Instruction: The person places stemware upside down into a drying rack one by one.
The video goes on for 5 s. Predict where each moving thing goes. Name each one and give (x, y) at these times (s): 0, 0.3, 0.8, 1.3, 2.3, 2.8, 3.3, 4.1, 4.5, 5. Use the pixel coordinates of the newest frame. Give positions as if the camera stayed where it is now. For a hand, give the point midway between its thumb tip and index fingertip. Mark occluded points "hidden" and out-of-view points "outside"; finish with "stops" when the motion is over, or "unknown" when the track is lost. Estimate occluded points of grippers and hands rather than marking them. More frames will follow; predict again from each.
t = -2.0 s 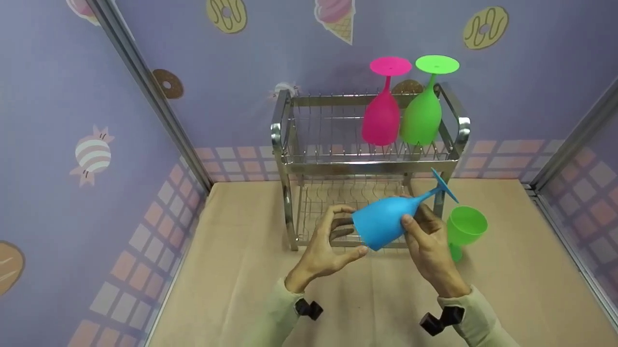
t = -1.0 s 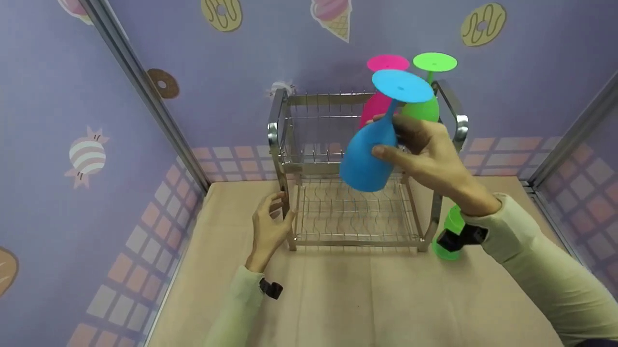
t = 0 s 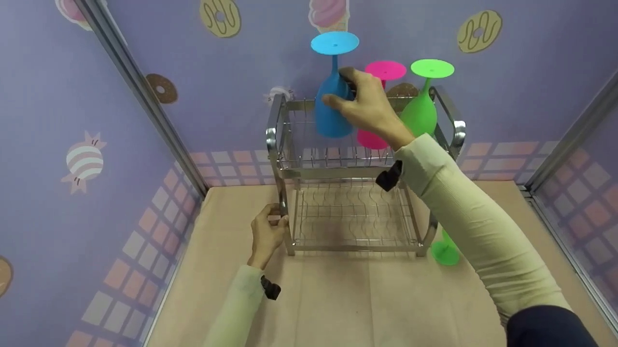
blue plastic wine glass: (333, 99) (332, 108) (335, 113) (337, 116) stops
right hand: (325, 84) (325, 92) (328, 99) (331, 98) (375, 112) (445, 135) (480, 171) (482, 219) (468, 234) (454, 235)

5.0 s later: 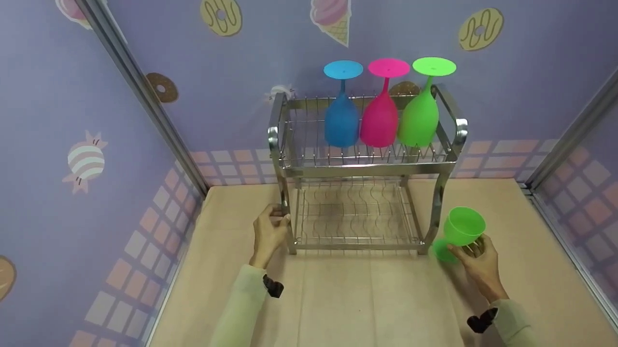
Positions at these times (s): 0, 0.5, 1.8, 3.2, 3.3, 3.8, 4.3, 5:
green plastic wine glass: (461, 232) (462, 233) (467, 229) (409, 232) (406, 232) (394, 232) (391, 233) (386, 227)
left hand: (284, 209) (284, 209) (298, 223) (345, 225) (348, 225) (360, 224) (359, 224) (352, 226)
right hand: (456, 233) (453, 234) (454, 229) (401, 227) (399, 227) (385, 229) (386, 230) (394, 231)

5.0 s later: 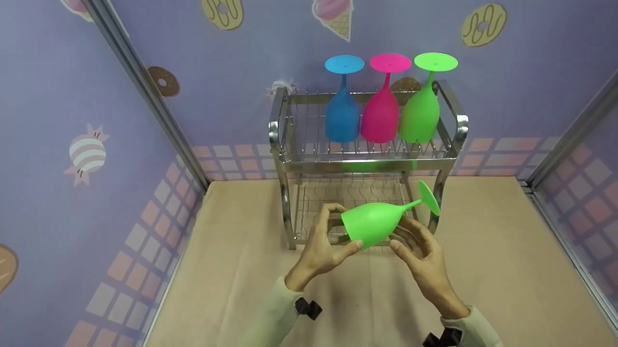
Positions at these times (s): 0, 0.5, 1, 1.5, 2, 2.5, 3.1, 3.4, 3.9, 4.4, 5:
green plastic wine glass: (381, 219) (386, 221) (382, 215) (363, 175) (334, 146) (318, 113) (300, 103) (298, 106) (298, 108) stops
left hand: (351, 221) (356, 226) (345, 218) (307, 211) (285, 210) stops
right hand: (393, 226) (390, 210) (385, 202) (361, 167) (330, 136) (313, 103) (293, 92) (292, 96) (292, 98) (291, 99) (296, 99)

